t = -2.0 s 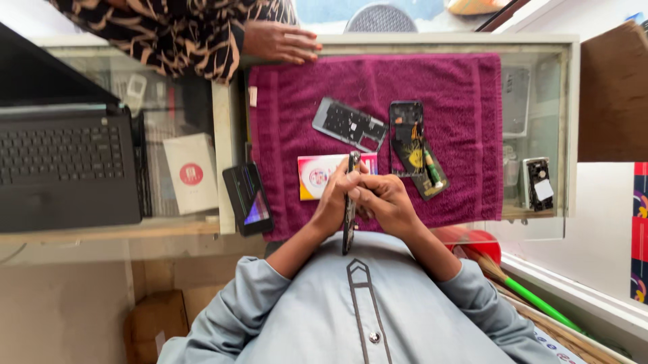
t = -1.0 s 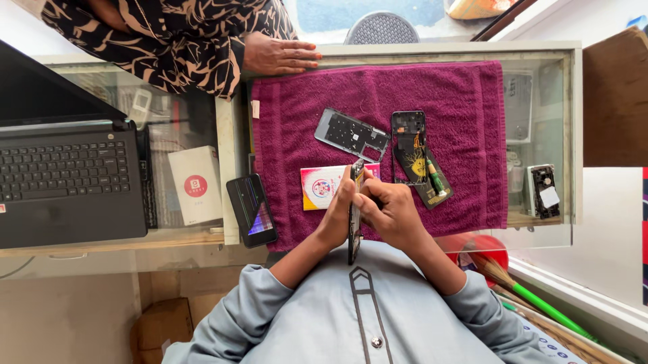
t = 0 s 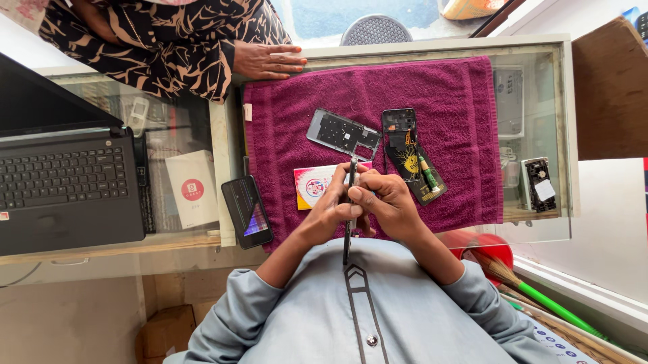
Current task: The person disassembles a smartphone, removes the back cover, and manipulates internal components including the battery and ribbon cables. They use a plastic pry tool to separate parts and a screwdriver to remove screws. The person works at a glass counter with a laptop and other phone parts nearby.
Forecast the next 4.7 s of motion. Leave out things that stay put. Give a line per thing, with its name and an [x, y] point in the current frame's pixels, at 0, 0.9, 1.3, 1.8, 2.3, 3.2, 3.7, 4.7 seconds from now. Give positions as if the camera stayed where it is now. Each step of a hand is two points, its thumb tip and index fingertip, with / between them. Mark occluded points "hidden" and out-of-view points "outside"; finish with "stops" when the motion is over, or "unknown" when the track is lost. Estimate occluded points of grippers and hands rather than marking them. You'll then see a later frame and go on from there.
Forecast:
opened smartphone with yellow-white battery: [349, 210] [350, 213] [353, 215] [355, 217] [338, 208] [332, 191] [340, 190] [344, 195]
small thin pry blade: hidden hidden hidden hidden [367, 204] [440, 189] hidden hidden
left hand: [358, 209]/[365, 168] [352, 212]/[369, 164] [366, 217]/[365, 163] [362, 219]/[369, 168] [328, 201]/[363, 159] [308, 162]/[344, 143] [330, 164]/[342, 140] [339, 170]/[363, 154]
right hand: [354, 190]/[359, 206] [350, 195]/[358, 209] [355, 196]/[365, 209] [362, 192]/[368, 210] [383, 194]/[384, 209] [421, 179]/[430, 188] [355, 205]/[363, 198] [341, 205]/[354, 206]

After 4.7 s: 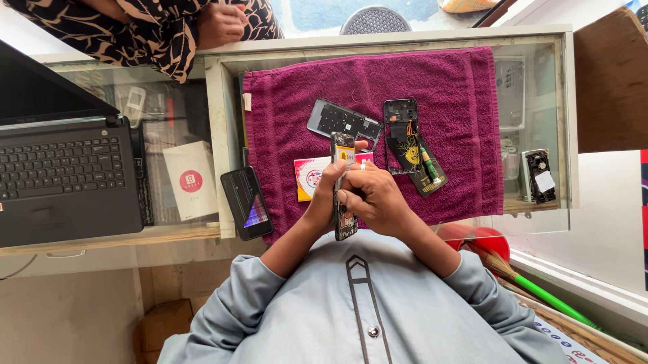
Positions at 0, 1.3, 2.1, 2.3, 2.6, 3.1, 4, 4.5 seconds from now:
opened smartphone with yellow-white battery: [344, 186] [340, 170] [347, 187] [346, 188] [348, 191] [349, 195] [360, 162] [356, 163]
left hand: [339, 161]/[362, 145] [323, 178]/[335, 135] [344, 203]/[345, 176] [342, 205]/[343, 177] [345, 207]/[356, 182] [344, 209]/[354, 187] [314, 163]/[346, 148] [320, 178]/[331, 144]
right hand: [341, 196]/[354, 197] [371, 199]/[364, 190] [383, 205]/[382, 191] [382, 207]/[384, 192] [385, 207]/[384, 190] [387, 208]/[385, 189] [408, 141]/[384, 134] [422, 137]/[397, 119]

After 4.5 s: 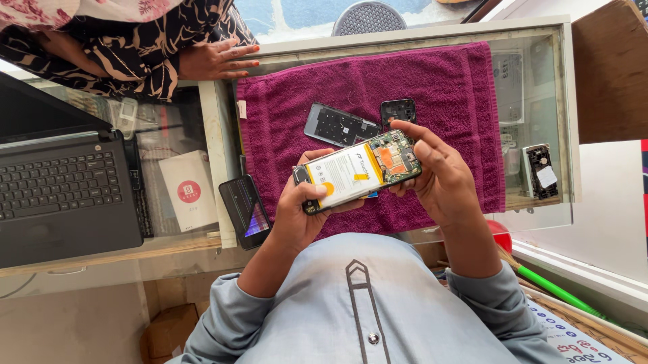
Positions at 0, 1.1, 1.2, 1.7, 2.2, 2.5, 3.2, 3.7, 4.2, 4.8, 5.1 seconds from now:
opened smartphone with yellow-white battery: [356, 171] [365, 204] [362, 203] [367, 201] [408, 216] [459, 269] outside outside outside outside outside
left hand: [320, 189]/[330, 151] [323, 180]/[378, 173] [321, 180]/[380, 175] [326, 181]/[385, 184] [375, 184]/[430, 199] [430, 230]/[478, 253] outside outside outside outside outside
right hand: [424, 143]/[397, 124] [400, 146]/[385, 130] [406, 148]/[385, 132] [397, 178]/[396, 151] [443, 207]/[444, 181] [497, 262]/[502, 235] outside outside outside outside outside

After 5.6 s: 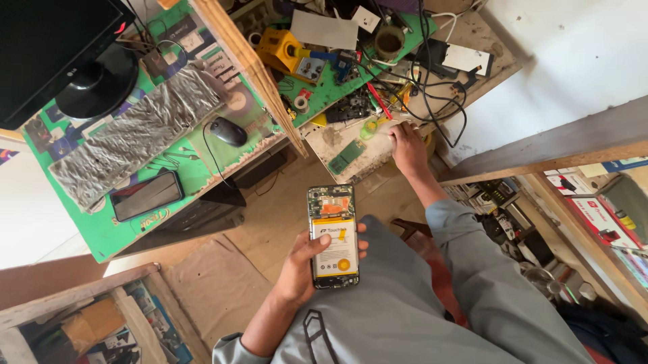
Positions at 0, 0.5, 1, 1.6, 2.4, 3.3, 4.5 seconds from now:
opened smartphone with yellow-white battery: [333, 237] [339, 250] [332, 250] [344, 253] [349, 254] [355, 242] [359, 246]
left hand: [327, 237]/[351, 221] [333, 250]/[357, 230] [322, 254]/[349, 229] [335, 257]/[358, 229] [338, 259]/[364, 230] [346, 246]/[371, 221] [350, 250]/[377, 223]
right hand: [391, 136]/[392, 133] [401, 153]/[401, 149] [388, 115]/[404, 78] [393, 130]/[400, 89] [438, 64]/[438, 64] [428, 47]/[432, 41] outside

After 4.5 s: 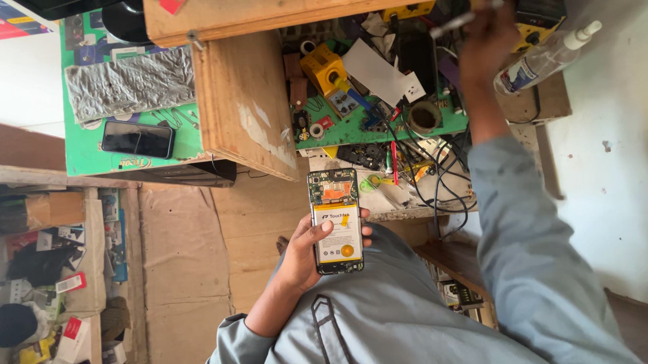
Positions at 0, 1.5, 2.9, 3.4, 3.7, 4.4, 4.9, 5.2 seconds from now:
long flat metal pry tool: [464, 19] outside hidden hidden hidden hidden hidden hidden
right hand: [484, 7]/outside outside unknown

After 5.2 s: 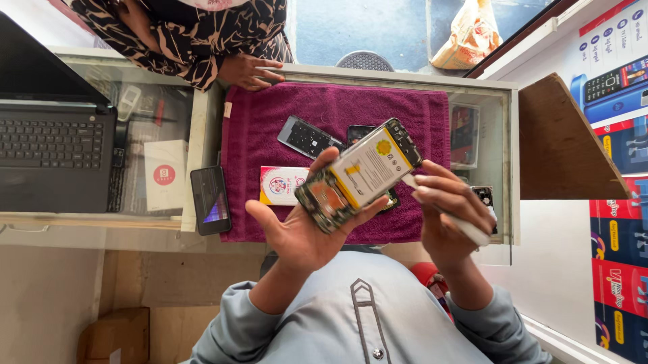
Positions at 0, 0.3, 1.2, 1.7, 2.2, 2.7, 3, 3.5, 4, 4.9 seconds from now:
opened smartphone with yellow-white battery: [358, 174] [364, 203] [355, 214] [354, 213] [345, 221] [342, 221] [343, 217] [344, 217] [345, 217] [342, 222]
long flat metal pry tool: [448, 212] [450, 195] [418, 185] [407, 175] [394, 195] [391, 207] [394, 189] [395, 206] [396, 194] [392, 213]
left hand: [241, 204]/[330, 146] [286, 190]/[356, 161] [355, 189]/[353, 176] [358, 188]/[355, 165] [344, 181]/[339, 177] [338, 181]/[331, 180] [339, 176]/[333, 174] [341, 177]/[335, 175] [345, 179]/[335, 174] [352, 195]/[334, 181]
right hand: [415, 189]/[420, 188] [417, 195]/[421, 187] [394, 184]/[393, 182] [386, 177]/[386, 175] [374, 196]/[370, 194] [369, 207]/[365, 205] [374, 190]/[373, 188] [375, 207]/[372, 205] [378, 193]/[377, 194] [368, 215]/[366, 210]

